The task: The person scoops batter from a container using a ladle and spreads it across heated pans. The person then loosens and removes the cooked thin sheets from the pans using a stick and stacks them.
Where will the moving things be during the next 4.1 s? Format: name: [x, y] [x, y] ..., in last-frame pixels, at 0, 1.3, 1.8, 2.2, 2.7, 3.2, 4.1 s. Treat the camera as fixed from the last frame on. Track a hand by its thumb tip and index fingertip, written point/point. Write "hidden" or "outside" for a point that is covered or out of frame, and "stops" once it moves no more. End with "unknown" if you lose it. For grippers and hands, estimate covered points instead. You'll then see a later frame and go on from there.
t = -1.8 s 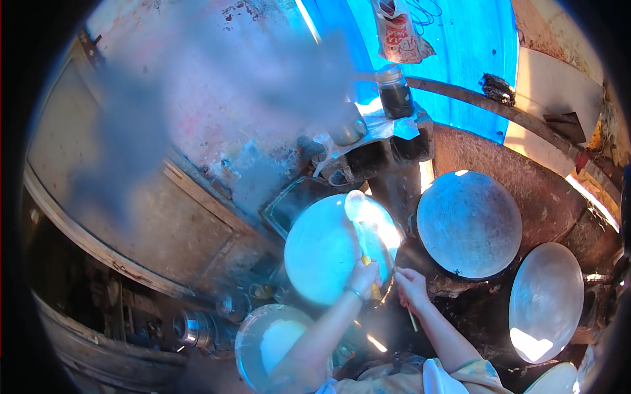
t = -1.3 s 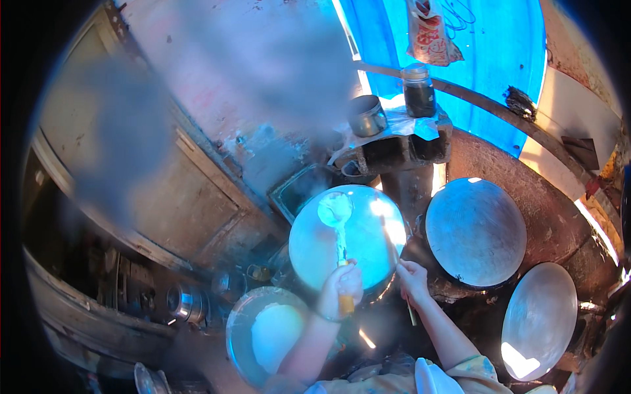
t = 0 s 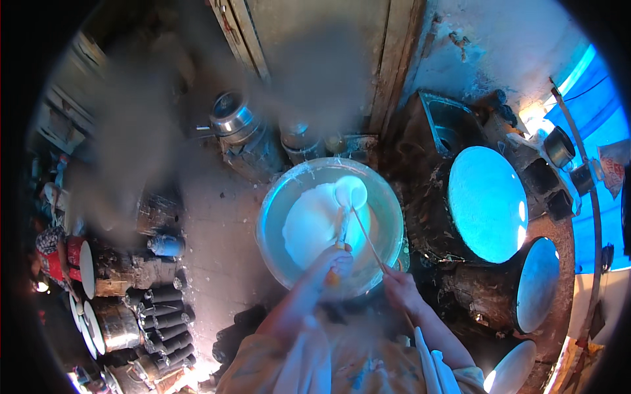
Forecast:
metal ladle with yellow handle: [344, 222] [320, 232] [330, 234] [343, 246] [363, 272] [349, 256] [284, 220]
long flat wooden spreading stick: [380, 264] [359, 228] [376, 239] [386, 247] [389, 265] [393, 250] [414, 225]
left hand: [347, 249]/[349, 245] [318, 263]/[326, 255] [328, 266]/[338, 263] [344, 279]/[348, 271] [358, 291]/[355, 300] [344, 272]/[352, 268] [295, 241]/[300, 231]
right hand: [385, 274]/[381, 264] [389, 273]/[388, 257] [399, 278]/[399, 266] [407, 282]/[409, 275] [414, 294]/[415, 288] [416, 294]/[416, 277] [410, 281]/[416, 277]

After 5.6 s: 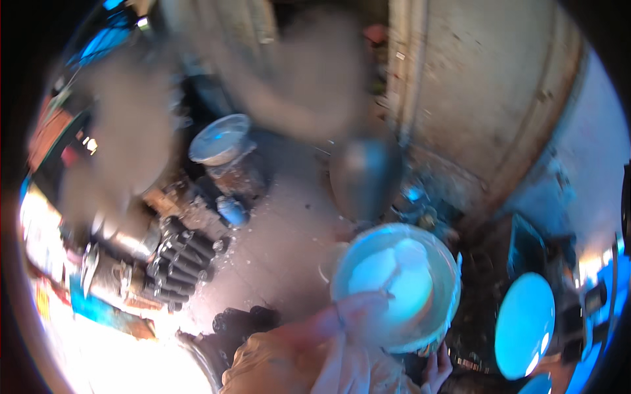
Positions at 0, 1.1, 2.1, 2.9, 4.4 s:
metal ladle with yellow handle: [393, 276] outside outside [537, 378] [553, 358]
long flat wooden spreading stick: [449, 315] outside outside outside outside
left hand: [380, 298]/[390, 295] outside outside [527, 383]/[535, 375] [528, 381]/[536, 370]
right hand: [432, 348]/[440, 336] outside outside outside outside

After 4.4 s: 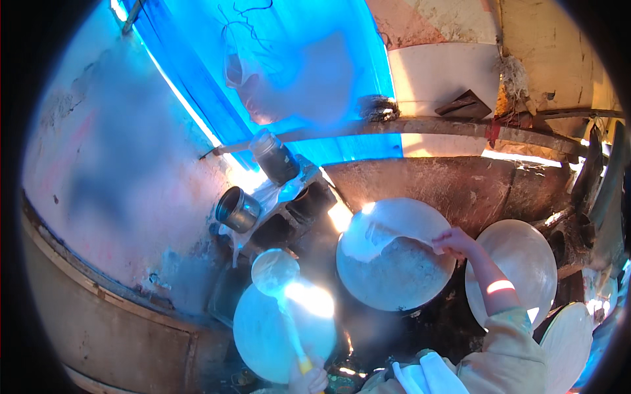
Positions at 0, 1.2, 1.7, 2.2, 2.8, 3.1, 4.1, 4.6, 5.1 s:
metal ladle with yellow handle: [289, 320] [305, 328] [324, 332] [298, 376] [300, 385] [305, 377] [326, 360] [327, 366] [349, 337]
long flat wooden spreading stick: [414, 237] [409, 254] [416, 245] [357, 313] [391, 326] [413, 323] [428, 302] [411, 297] [435, 281]
left hand: [315, 366]/[308, 342] [324, 377]/[325, 349] [336, 379]/[340, 351] outside/[315, 387] outside outside/[320, 388] outside/[331, 377] outside/[337, 378] [344, 377]/[358, 354]
right hand: [432, 248]/[430, 245] [427, 257]/[423, 255] [444, 259]/[440, 256] [359, 321]/[357, 312] [391, 339]/[391, 331] [417, 332]/[415, 327] [422, 299]/[422, 294] [411, 298]/[413, 289] [430, 279]/[430, 277]

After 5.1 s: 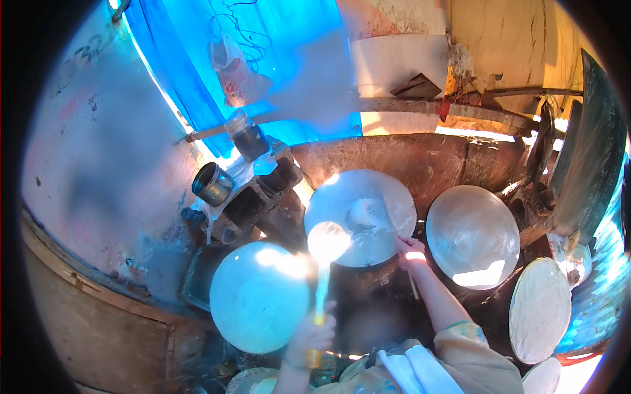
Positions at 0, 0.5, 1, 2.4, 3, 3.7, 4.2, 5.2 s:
metal ladle with yellow handle: [322, 286] [339, 257] [350, 259] [283, 280] [315, 282] [394, 222] [396, 231] outside
long flat wooden spreading stick: [398, 241] [381, 256] [373, 276] [382, 261] [385, 297] [436, 264] [433, 260] [291, 369]
left hand: [323, 328]/[333, 304] [346, 297]/[353, 273] [373, 275]/[367, 272] [281, 305]/[293, 294] [322, 307]/[330, 300] [401, 248]/[400, 243] [400, 252]/[405, 246] outside
right hand: [393, 240]/[394, 239] [398, 268]/[399, 264] [379, 281]/[376, 278] [386, 263]/[380, 254] [392, 316]/[395, 306] [438, 278]/[434, 272] [433, 278]/[430, 278] [319, 387]/[308, 376]

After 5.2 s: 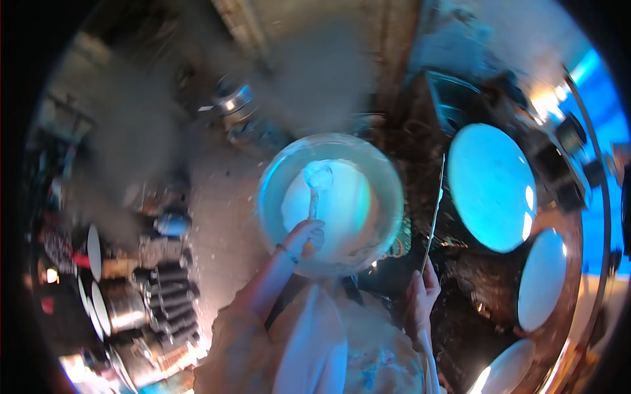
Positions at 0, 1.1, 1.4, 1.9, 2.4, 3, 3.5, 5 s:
metal ladle with yellow handle: [314, 205] [321, 192] [304, 207] [298, 210] [467, 288] outside [496, 384] [522, 333]
long flat wooden spreading stick: [431, 236] [372, 215] [370, 209] [379, 258] [449, 317] outside [467, 389] [490, 388]
left hand: [322, 225]/[323, 226] [329, 248]/[328, 237] [304, 245]/[308, 236] [284, 248]/[294, 237] [428, 306]/[441, 302] outside [488, 376]/[492, 379] [492, 346]/[506, 335]
right hand: [415, 271]/[422, 255] [386, 257]/[383, 240] [389, 264]/[392, 242] [376, 271]/[379, 257] [424, 338]/[433, 334] outside [464, 388]/[464, 387] [481, 389]/[481, 389]

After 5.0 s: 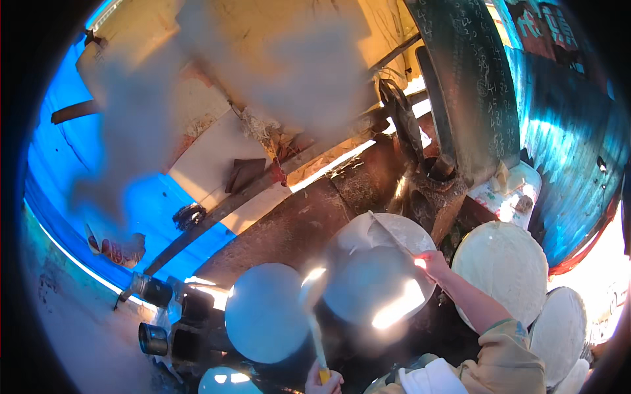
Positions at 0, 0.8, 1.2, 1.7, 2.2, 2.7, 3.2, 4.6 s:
metal ladle with yellow handle: [315, 330] [291, 347] [296, 342] [300, 352] [318, 360] [317, 364] outside [311, 390]
long flat wooden spreading stick: [406, 250] [388, 272] [387, 277] [397, 284] [407, 265] [408, 257] [351, 328] [432, 316]
left hand: [343, 371]/[329, 351] [323, 389]/[316, 369] [329, 388]/[322, 365] [333, 390]/[325, 368] [346, 393]/[340, 373] outside/[335, 377] outside outside
right hand: [414, 263]/[413, 261] [420, 270]/[416, 267] [418, 268]/[418, 269] [434, 267]/[429, 267] [428, 262]/[424, 261] [435, 269]/[433, 269] [357, 340]/[355, 338] [443, 332]/[442, 322]

